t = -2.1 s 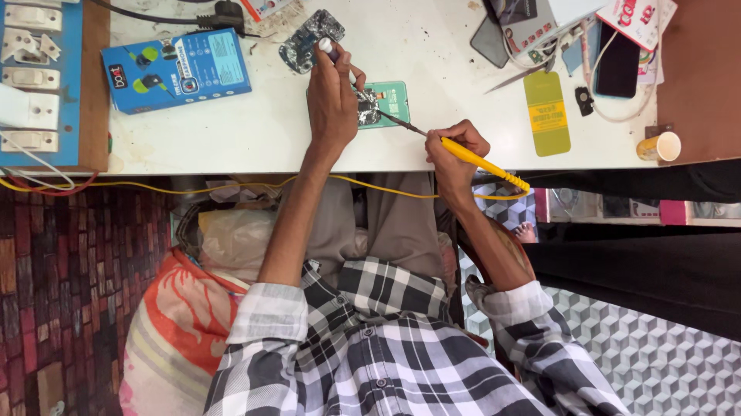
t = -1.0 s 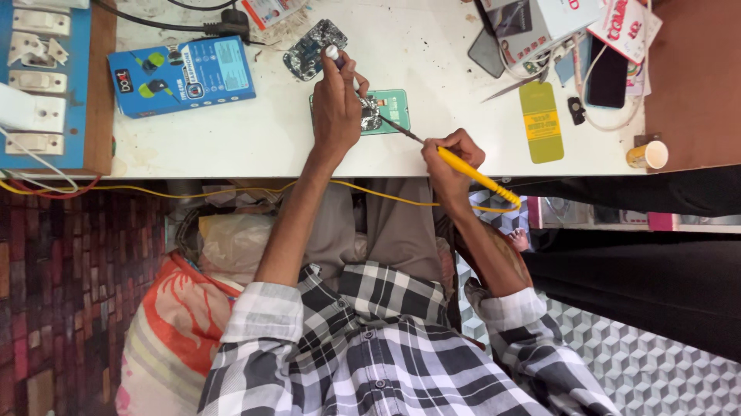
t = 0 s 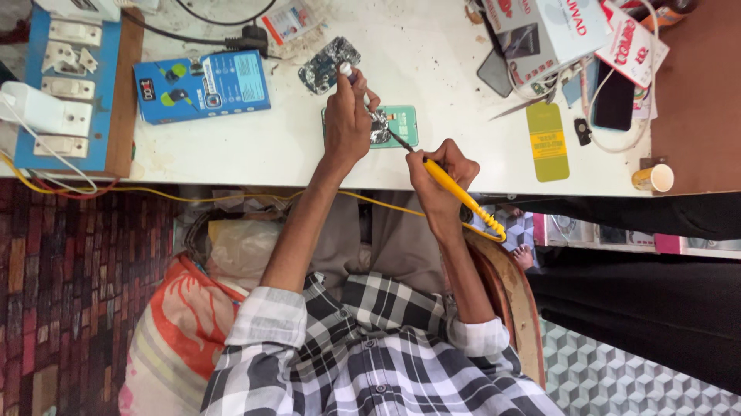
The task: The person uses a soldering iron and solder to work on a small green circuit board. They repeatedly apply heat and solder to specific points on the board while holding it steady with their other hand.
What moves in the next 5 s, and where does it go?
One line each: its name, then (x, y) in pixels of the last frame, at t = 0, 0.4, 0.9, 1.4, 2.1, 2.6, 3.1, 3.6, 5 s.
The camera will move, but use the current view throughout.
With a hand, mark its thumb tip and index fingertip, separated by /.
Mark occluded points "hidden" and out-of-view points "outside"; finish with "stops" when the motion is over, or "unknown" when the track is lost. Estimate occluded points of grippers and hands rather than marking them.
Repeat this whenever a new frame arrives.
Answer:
yellow soldering iron: (438, 172) (428, 186) (442, 179) (450, 175) (446, 186) (429, 197) (478, 202) (502, 230) (471, 156)
right hand: (416, 150)/(433, 172) (412, 159)/(425, 181) (423, 155)/(435, 176) (426, 153)/(440, 172) (425, 163)/(431, 177) (414, 171)/(419, 186) (511, 206)/(480, 202) (549, 216)/(499, 218) (456, 153)/(463, 146)

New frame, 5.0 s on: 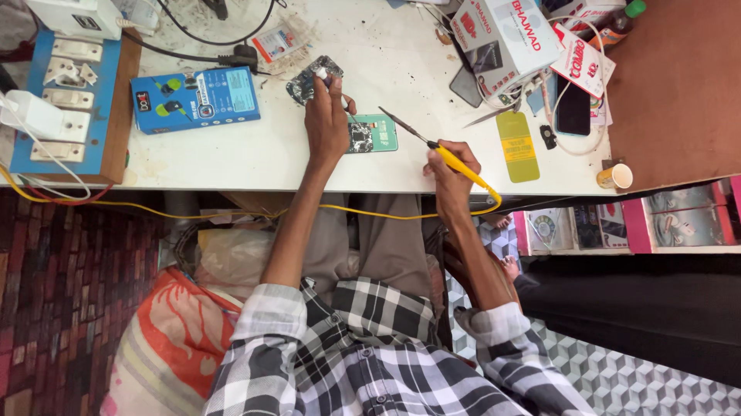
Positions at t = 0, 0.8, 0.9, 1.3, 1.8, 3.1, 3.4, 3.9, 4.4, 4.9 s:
small precision screwdriver: (336, 91) (306, 105) (298, 111) (297, 103) (314, 160) (340, 97) (335, 93) (331, 86) (309, 86) (323, 90)
left hand: (338, 78)/(340, 83) (285, 86)/(302, 92) (274, 91)/(293, 97) (266, 90)/(285, 94) (254, 104)/(279, 112) (344, 86)/(351, 90) (342, 89)/(349, 90) (336, 84)/(341, 85) (315, 78)/(320, 73) (329, 88)/(334, 85)
right hand: (432, 153)/(438, 147) (439, 146)/(438, 139) (440, 147)/(437, 141) (448, 144)/(442, 139) (440, 150)/(440, 142) (437, 149)/(438, 140) (433, 148)/(439, 136) (436, 146)/(441, 136) (443, 150)/(442, 143) (442, 147)/(457, 139)

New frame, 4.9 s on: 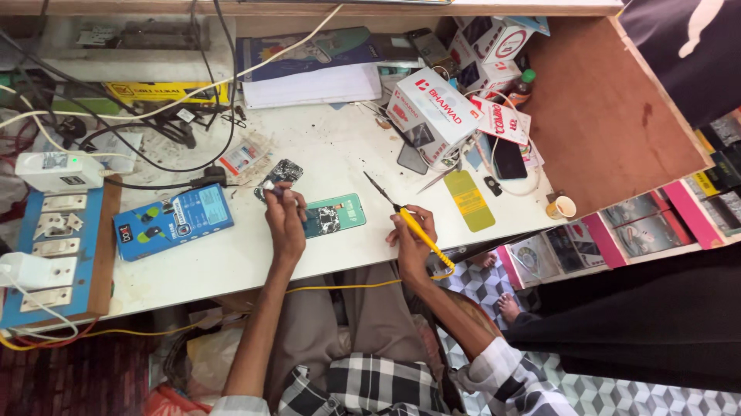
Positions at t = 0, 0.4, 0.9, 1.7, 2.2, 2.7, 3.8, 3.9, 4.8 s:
yellow soldering iron: (409, 220) (412, 216) (412, 221) (413, 217) (408, 224) (405, 222) (394, 221) (395, 217) (400, 219)
right hand: (396, 217)/(407, 207) (403, 214)/(408, 207) (403, 215)/(408, 213) (403, 213)/(409, 206) (401, 216)/(398, 211) (388, 214)/(399, 206) (375, 216)/(382, 205) (379, 214)/(384, 203) (386, 213)/(397, 204)

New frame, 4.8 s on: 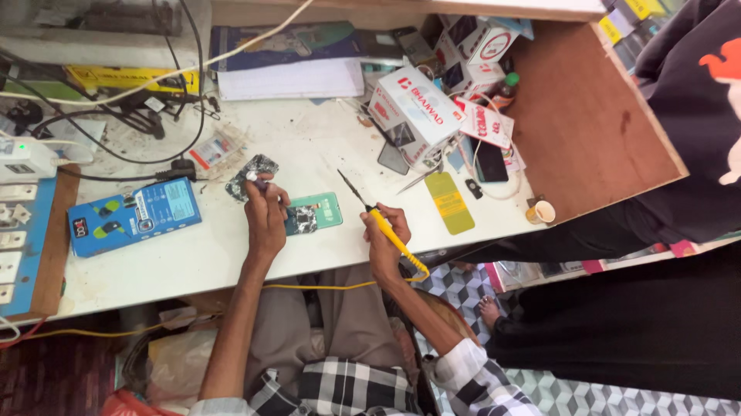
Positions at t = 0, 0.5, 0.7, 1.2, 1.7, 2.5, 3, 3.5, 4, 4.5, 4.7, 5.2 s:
yellow soldering iron: (380, 221) (390, 223) (385, 223) (378, 224) (379, 217) (391, 222) (381, 223) (373, 232) (379, 214) (385, 217) (389, 224) (387, 239)
left hand: (274, 184)/(275, 179) (271, 191)/(271, 185) (265, 189)/(267, 184) (265, 187)/(267, 183) (267, 183)/(271, 181) (278, 186)/(259, 169) (268, 186)/(248, 171) (280, 185)/(267, 169) (275, 186)/(260, 173) (266, 181)/(249, 170) (260, 182)/(244, 170) (273, 182)/(262, 170)
right hand: (366, 214)/(377, 206) (374, 210)/(381, 217) (373, 216)/(388, 215) (362, 221)/(370, 211) (364, 217)/(370, 205) (376, 211)/(388, 215) (367, 221)/(371, 210) (359, 220)/(363, 214) (366, 210)/(372, 194) (372, 202)/(372, 205) (373, 211)/(372, 218) (366, 222)/(363, 233)

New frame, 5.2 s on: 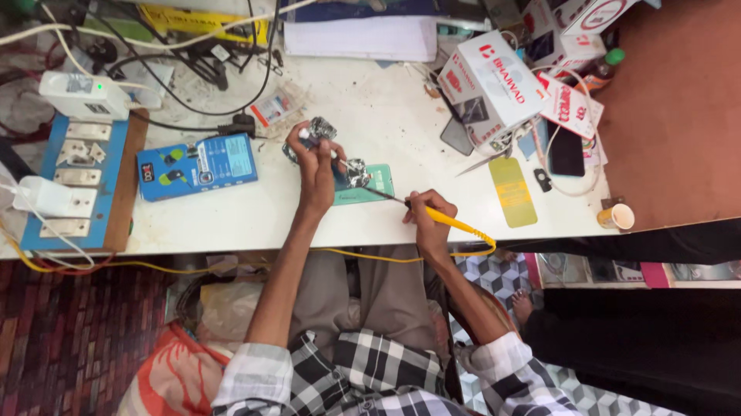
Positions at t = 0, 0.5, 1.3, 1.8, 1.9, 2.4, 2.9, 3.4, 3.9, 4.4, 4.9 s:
yellow soldering iron: (434, 214) (425, 211) (420, 208) (421, 203) (420, 204) (421, 204) (418, 195) (438, 193) (434, 199) (429, 205) (426, 207)
right hand: (414, 193)/(409, 204) (407, 190)/(404, 203) (401, 193)/(402, 207) (402, 187)/(405, 202) (403, 187)/(406, 202) (402, 187)/(405, 203) (399, 188)/(403, 185) (429, 180)/(424, 185) (419, 184)/(417, 193) (411, 187)/(409, 199) (408, 187)/(405, 200)

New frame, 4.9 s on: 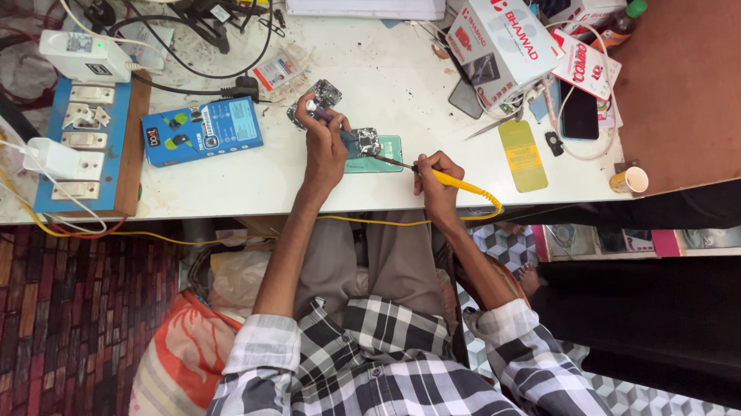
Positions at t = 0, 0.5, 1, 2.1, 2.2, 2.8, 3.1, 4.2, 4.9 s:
left hand: (335, 115)/(317, 93) (335, 115)/(317, 92) (346, 110)/(335, 87) (338, 110)/(323, 87) (337, 109)/(323, 85) (336, 113)/(319, 89) (333, 111)/(316, 86) stops
right hand: (422, 154)/(419, 168) (421, 156)/(419, 169) (419, 157)/(420, 173) (422, 156)/(423, 172) (425, 155)/(425, 170) (421, 156)/(422, 172) (421, 156)/(430, 155) (444, 150)/(442, 151) (425, 157)/(428, 169)

